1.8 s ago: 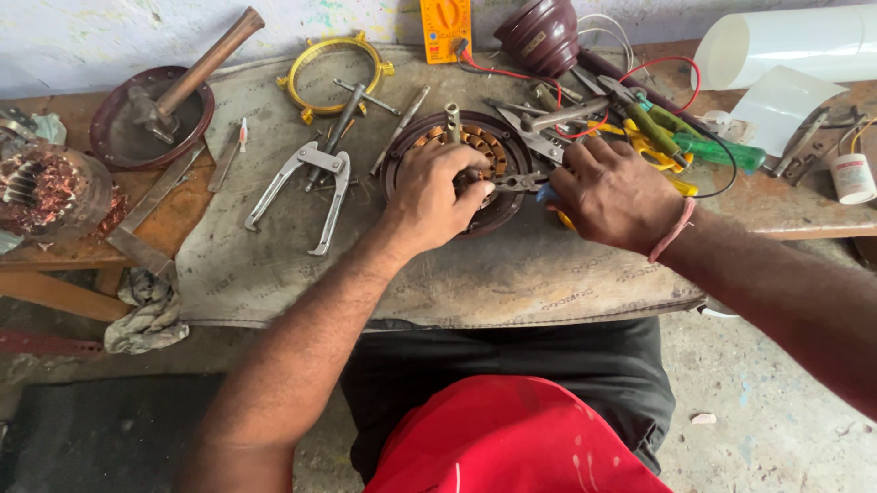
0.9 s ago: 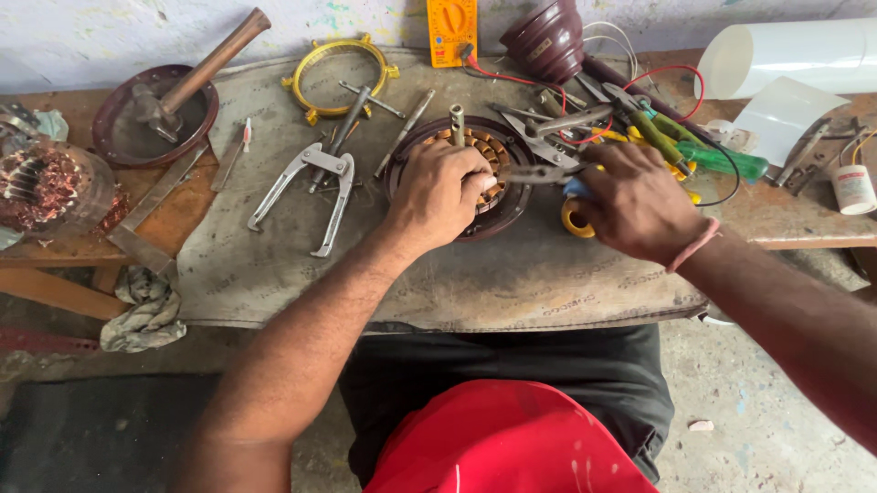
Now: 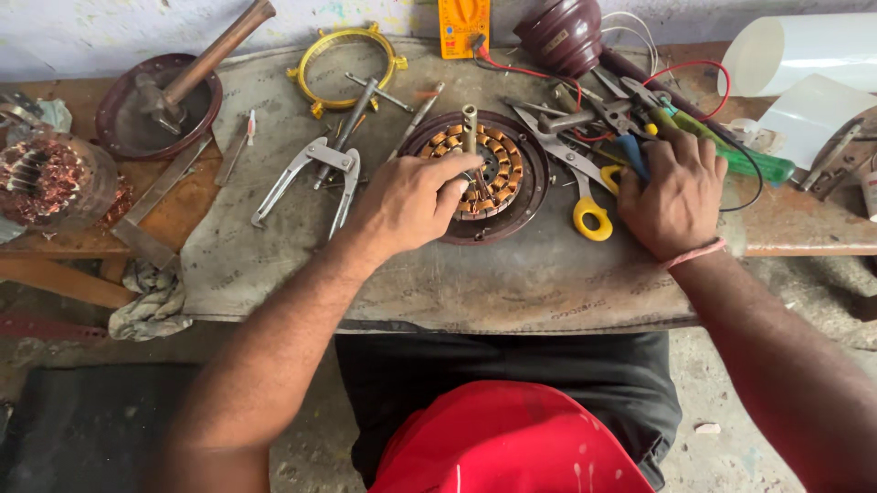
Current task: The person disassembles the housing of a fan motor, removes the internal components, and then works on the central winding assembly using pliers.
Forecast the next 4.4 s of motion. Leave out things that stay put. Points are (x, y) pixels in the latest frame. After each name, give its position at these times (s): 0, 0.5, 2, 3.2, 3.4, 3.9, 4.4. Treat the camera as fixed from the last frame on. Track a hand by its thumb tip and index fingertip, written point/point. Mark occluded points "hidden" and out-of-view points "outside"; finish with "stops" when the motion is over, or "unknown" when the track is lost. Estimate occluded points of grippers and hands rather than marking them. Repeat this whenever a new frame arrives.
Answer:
left hand: (462, 183)/(478, 161) (476, 181)/(479, 179) (489, 176)/(486, 175) (481, 172)/(486, 152) (475, 179)/(485, 156) (471, 171)/(475, 173) (477, 186)/(477, 179)
right hand: (628, 172)/(644, 153) (630, 174)/(643, 160) (500, 195)/(506, 193) (515, 187)/(520, 180) (516, 184)/(522, 181) (510, 208)/(527, 155) (496, 218)/(518, 155)

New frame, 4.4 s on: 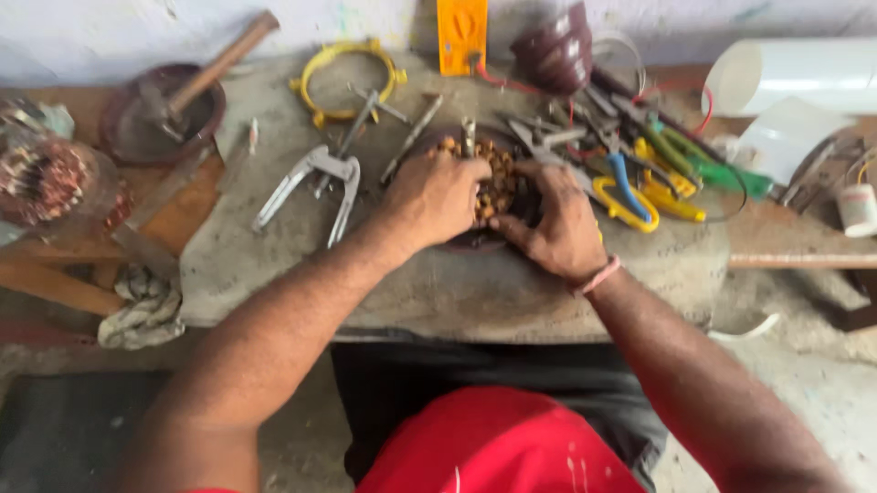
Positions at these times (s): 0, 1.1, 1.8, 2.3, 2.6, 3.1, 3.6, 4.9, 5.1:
blue-handled long-nose pliers: (617, 149) (617, 149) (613, 146) (619, 152) (644, 136) (572, 190) (558, 198) stops
left hand: (479, 191)/(479, 186) (470, 187)/(475, 187) (490, 185)/(497, 178) (499, 180)/(505, 181) (496, 183)/(499, 182) stops
right hand: (497, 222)/(519, 164) (499, 231)/(517, 180) (590, 177)/(614, 158) (619, 189)/(644, 176) (638, 171)/(655, 165) (608, 217)/(600, 195) (584, 224)/(582, 201) (569, 224)/(583, 202) (573, 219)/(583, 192)

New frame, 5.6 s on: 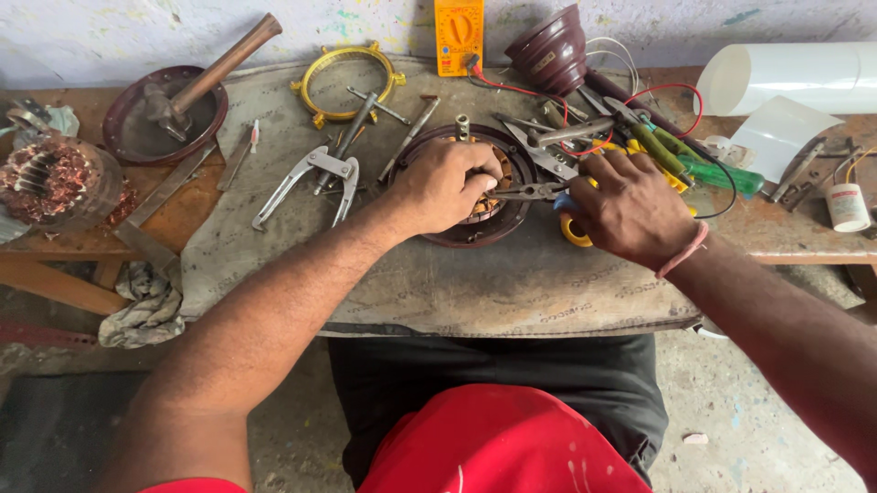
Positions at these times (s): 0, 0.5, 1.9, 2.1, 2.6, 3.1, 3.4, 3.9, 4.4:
blue-handled long-nose pliers: (556, 192) (553, 190) (549, 184) (551, 185) (555, 235) (497, 252) (491, 248) (497, 246) (499, 246)
left hand: (492, 179)/(493, 175) (490, 175)/(495, 174) (479, 177)/(489, 173) (480, 178)/(489, 174) (477, 177)/(485, 167) (479, 178)/(489, 163) (478, 181)/(486, 168) (477, 183)/(485, 172) (479, 194)/(486, 179)
right hand: (566, 215)/(580, 192) (565, 217)/(577, 193) (558, 211)/(574, 188) (558, 212)/(575, 188) (559, 274)/(571, 285) (510, 274)/(478, 286) (502, 269)/(475, 284) (506, 267)/(485, 285) (514, 259)/(501, 287)

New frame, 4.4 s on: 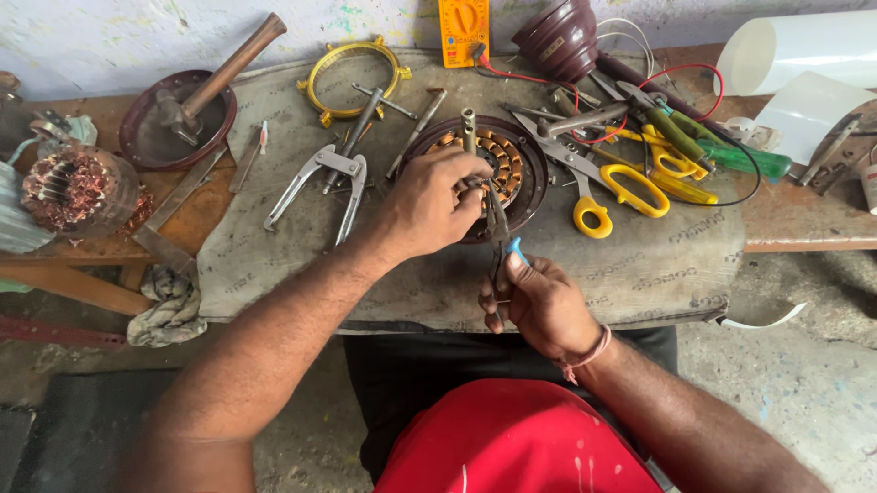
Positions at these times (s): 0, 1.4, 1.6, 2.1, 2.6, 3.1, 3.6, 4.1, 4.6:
blue-handled long-nose pliers: (502, 242) (499, 244) (502, 244) (557, 261) (559, 202) (547, 193) (545, 181) stops
left hand: (478, 190)/(485, 174) (490, 181)/(486, 177) (489, 180)/(486, 176) (492, 174)/(494, 169) (488, 177)/(493, 173) (487, 171)/(489, 169) (484, 174)/(489, 171) stops
right hand: (518, 255)/(505, 284) (516, 262)/(491, 282) (520, 253)/(502, 279) (558, 305)/(550, 289) (580, 228)/(589, 207) (562, 223)/(576, 197) (562, 205)/(577, 179) (565, 205)/(577, 173) (564, 205)/(573, 173)

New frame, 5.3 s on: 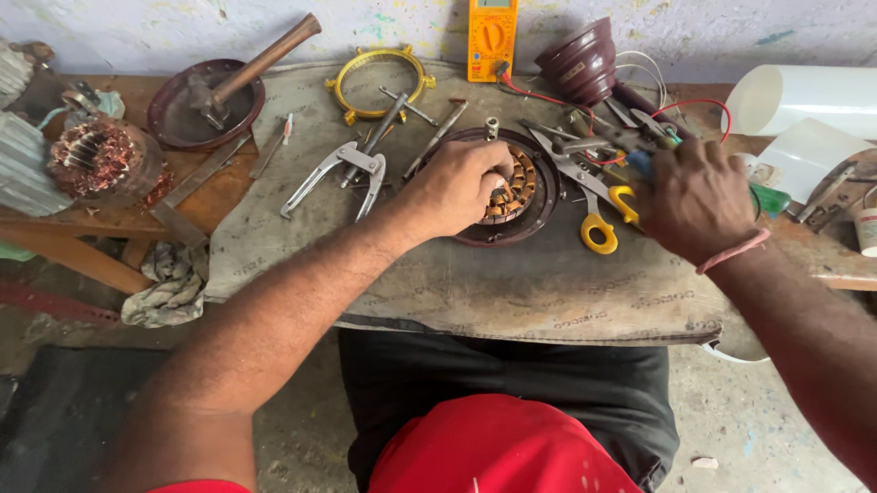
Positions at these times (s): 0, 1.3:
blue-handled long-nose pliers: (634, 151) (651, 157)
left hand: (500, 176)/(506, 169) (494, 175)/(513, 148)
right hand: (638, 187)/(665, 166) (507, 202)/(512, 191)

